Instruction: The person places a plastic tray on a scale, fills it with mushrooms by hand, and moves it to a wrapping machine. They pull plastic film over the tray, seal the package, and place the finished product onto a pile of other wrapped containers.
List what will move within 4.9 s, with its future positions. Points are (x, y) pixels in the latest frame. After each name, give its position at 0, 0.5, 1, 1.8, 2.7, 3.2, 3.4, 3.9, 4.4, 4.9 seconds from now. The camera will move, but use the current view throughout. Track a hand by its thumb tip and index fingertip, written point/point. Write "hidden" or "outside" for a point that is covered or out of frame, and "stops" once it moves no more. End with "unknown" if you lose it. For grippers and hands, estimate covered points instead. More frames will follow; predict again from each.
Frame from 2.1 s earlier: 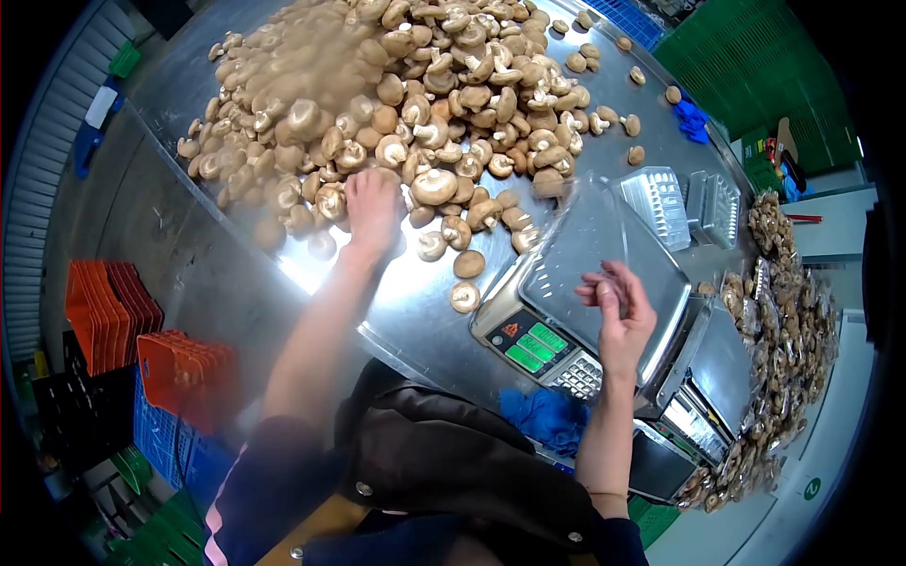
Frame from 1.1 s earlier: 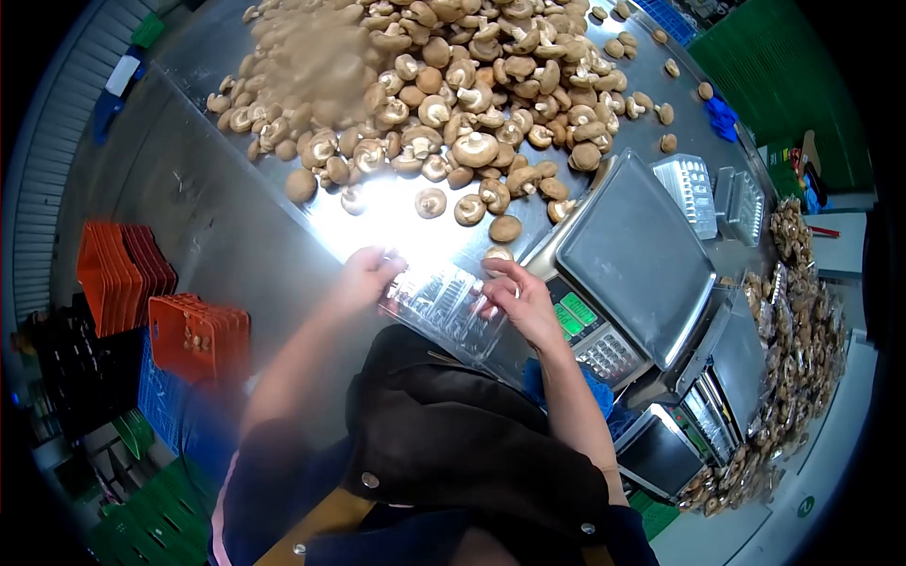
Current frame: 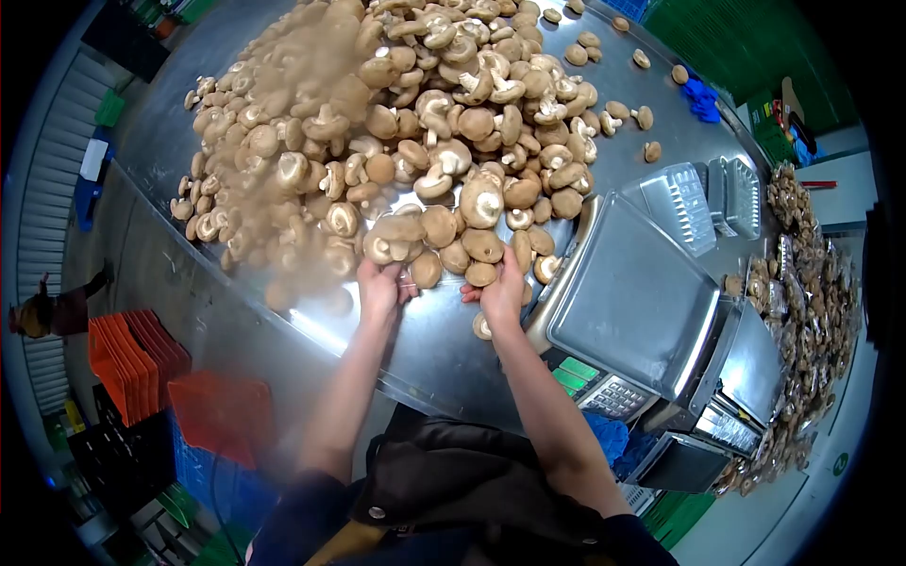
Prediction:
clear plastic mushroom tray: (439, 252) (537, 283) (633, 313) stops
large mushroom with white stem: hidden hidden hidden (459, 262) (459, 262) (459, 262) (459, 262) (459, 262) (459, 262) (536, 353)
left hand: (401, 258)/(403, 249) (491, 310)/(491, 282) (592, 320)/(594, 299) (512, 403)/(520, 386) (303, 363)/(299, 346) (595, 369)/(601, 323) (607, 362)/(619, 320) (486, 289)/(479, 254) (500, 332)/(505, 309) (579, 396)/(591, 368)
right hand: (486, 263)/(486, 242) (608, 299)/(607, 276) (668, 350)/(691, 331) (606, 432)/(626, 410) (642, 339)/(661, 308) (640, 331)/(656, 303) (675, 347)/(699, 319) (684, 367)/(700, 348) (688, 390)/(693, 377) (615, 422)/(624, 381)

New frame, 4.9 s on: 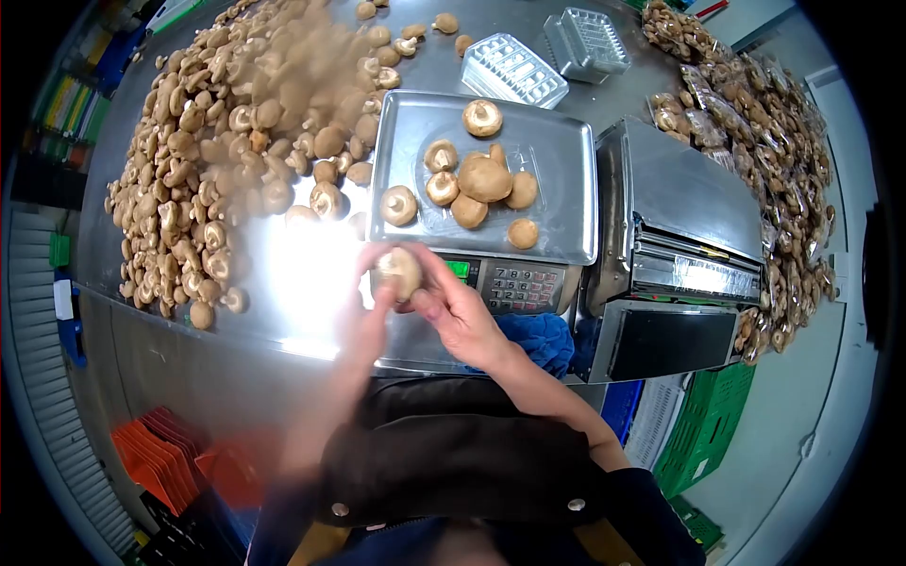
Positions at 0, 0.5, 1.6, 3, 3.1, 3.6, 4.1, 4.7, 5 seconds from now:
clear plastic mushroom tray: (480, 184) (480, 184) (480, 184) (480, 184) (480, 184) (489, 188) (692, 208) (741, 221) (741, 221)
left hand: (384, 280)/(378, 245) (410, 222)/(410, 185) (420, 206)/(421, 191) (402, 168)/(402, 147) (374, 176)/(377, 161) (414, 202)/(417, 183) (650, 202)/(650, 181) (707, 240)/(717, 223) (703, 275)/(720, 272)
right hand: (421, 291)/(419, 243) (521, 168)/(529, 139) (518, 171)/(516, 153) (573, 174)/(573, 159) (578, 185)/(580, 167) (550, 215)/(549, 184) (713, 244)/(715, 217) (765, 276)/(769, 257) (756, 283)/(755, 272)

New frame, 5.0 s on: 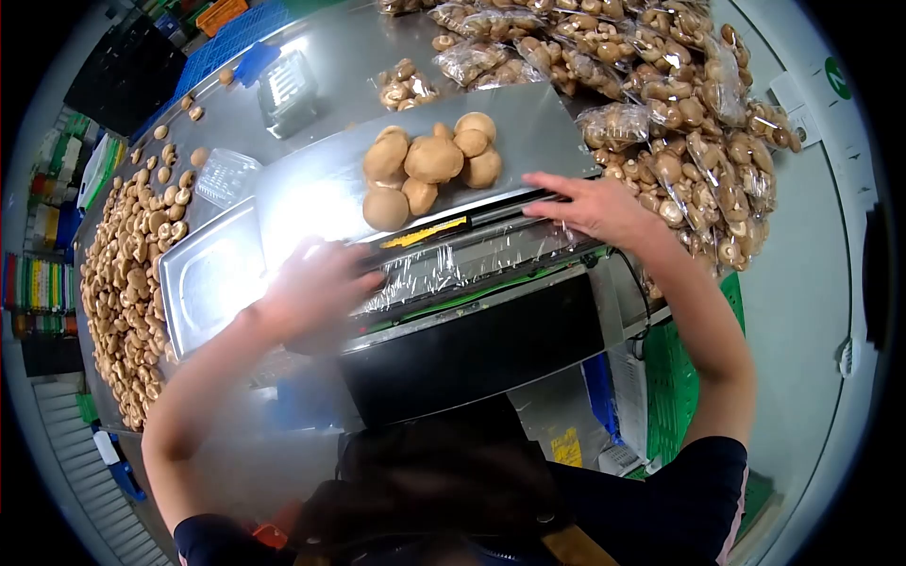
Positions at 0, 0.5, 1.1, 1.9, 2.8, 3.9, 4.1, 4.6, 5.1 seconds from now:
clear plastic mushroom tray: (429, 166) (429, 166) (452, 294) (420, 439) (353, 532) hidden hidden hidden hidden
sheet of clear plastic film: (460, 262) (424, 119) (469, 281) (437, 435) (379, 504) hidden hidden hidden hidden
left hand: (347, 295)/(377, 275) (232, 120)/(240, 110) (389, 322)/(355, 296) (315, 424)/(310, 451) (357, 502)/(377, 479) unknown
right hand: (567, 219)/(538, 208) (572, 43)/(569, 36) (536, 296)/(529, 239) (511, 394)/(519, 419) (391, 499)/(373, 465) (351, 329)/(342, 315) (279, 403)/(275, 396) outside outside

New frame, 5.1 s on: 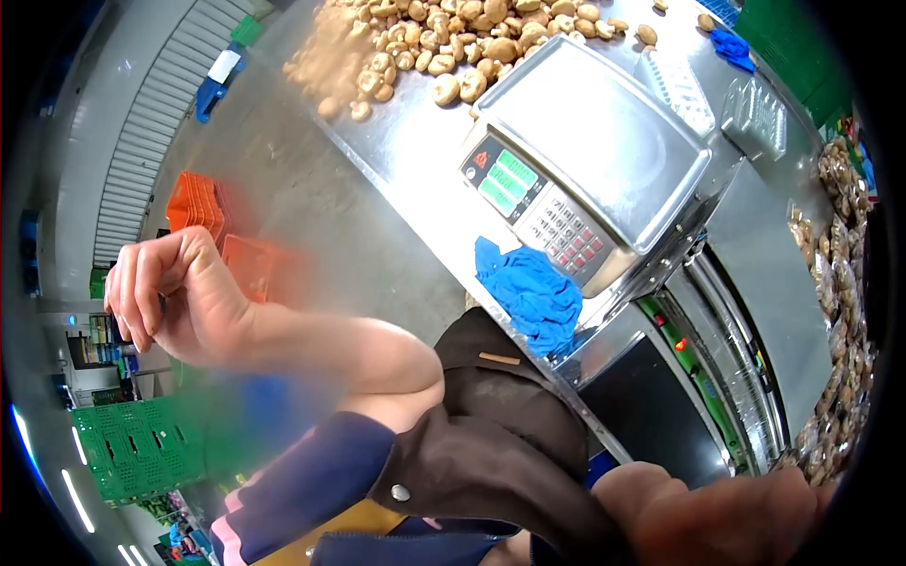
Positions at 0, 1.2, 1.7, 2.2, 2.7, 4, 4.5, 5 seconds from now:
clear plastic mushroom tray: (677, 93) (677, 93) (677, 93) (677, 93) (669, 86) (393, 136) (441, 95) (453, 67)
left hand: (106, 291)/(123, 327) (124, 218)/(126, 254) (171, 139)/(173, 162) (251, 11)/(251, 22) (360, 50)/(365, 53) (357, 108)/(358, 109) (405, 82)/(412, 83) (416, 64)/(420, 60)

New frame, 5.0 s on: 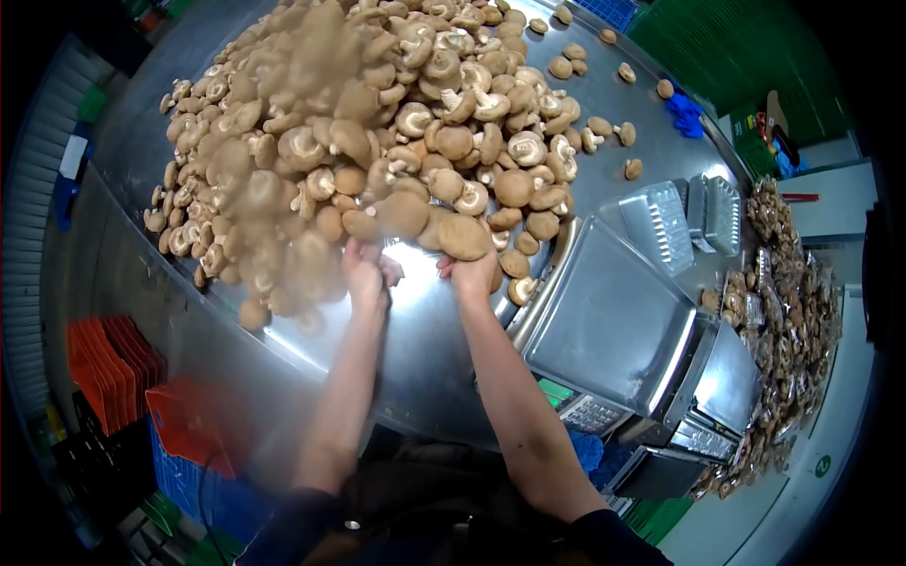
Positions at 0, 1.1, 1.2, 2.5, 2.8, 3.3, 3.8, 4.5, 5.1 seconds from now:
clear plastic mushroom tray: (418, 226) (613, 343) (616, 345) (612, 341) (612, 341) (612, 341) (612, 341) (612, 342) (734, 408)
left hand: (375, 242)/(374, 229) (574, 344)/(573, 327) (575, 347)/(572, 328) (527, 361)/(515, 310) (494, 340)/(490, 303) (611, 312)/(617, 286) (632, 367)/(646, 334) (550, 326)/(559, 302) (718, 410)/(722, 389)
right hand: (462, 239)/(468, 215) (643, 377)/(675, 358) (644, 385)/(677, 365) (638, 381)/(663, 348) (645, 328)/(656, 307) (666, 353)/(672, 335) (652, 353)/(671, 332) (644, 366)/(642, 353) (735, 422)/(742, 407)

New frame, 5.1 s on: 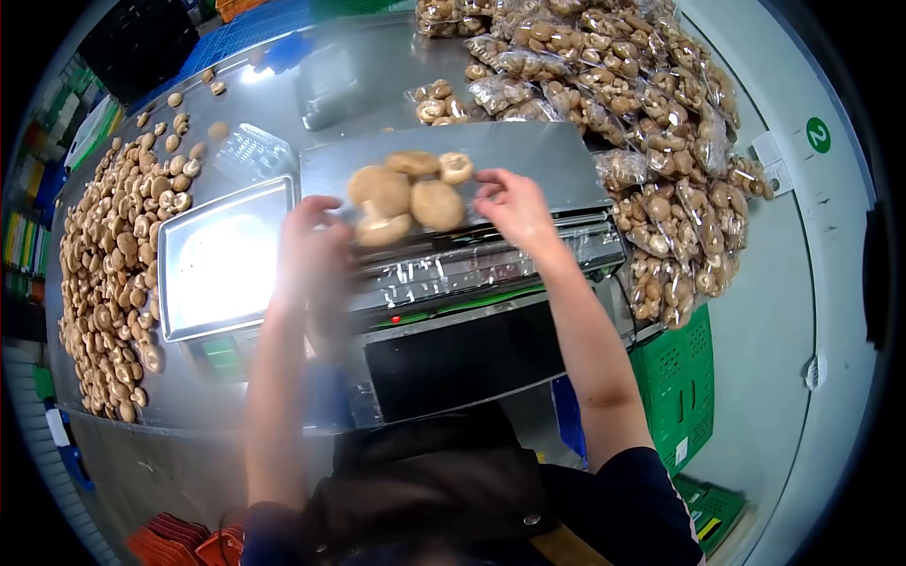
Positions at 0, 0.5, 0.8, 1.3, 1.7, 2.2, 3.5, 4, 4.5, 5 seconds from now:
clear plastic mushroom tray: (408, 198) (481, 182) (481, 182) (481, 182) (481, 182) (527, 302) (460, 515) (470, 462) (655, 46) hidden
sheet of clear plastic film: (460, 272) (460, 272) (460, 272) (486, 265) (464, 139) (509, 296) (455, 514) (454, 457) (647, 45) hidden
left hand: (342, 231)/(335, 206) (375, 260)/(399, 228) (383, 285)/(408, 268) (380, 303)/(394, 288) (362, 106)/(351, 86) (441, 278)/(429, 292) (415, 450)/(405, 447) (505, 458)/(536, 429) (396, 398)/(413, 400) (264, 395)/(277, 397)
right hand: (477, 205)/(477, 179) (599, 229)/(576, 201) (585, 246)/(573, 235) (603, 252)/(594, 246) (584, 100)/(579, 86) (589, 250)/(593, 261) (425, 479)/(416, 480) (518, 437)/(498, 420) (688, 119)/(661, 112) (337, 219)/(359, 250)

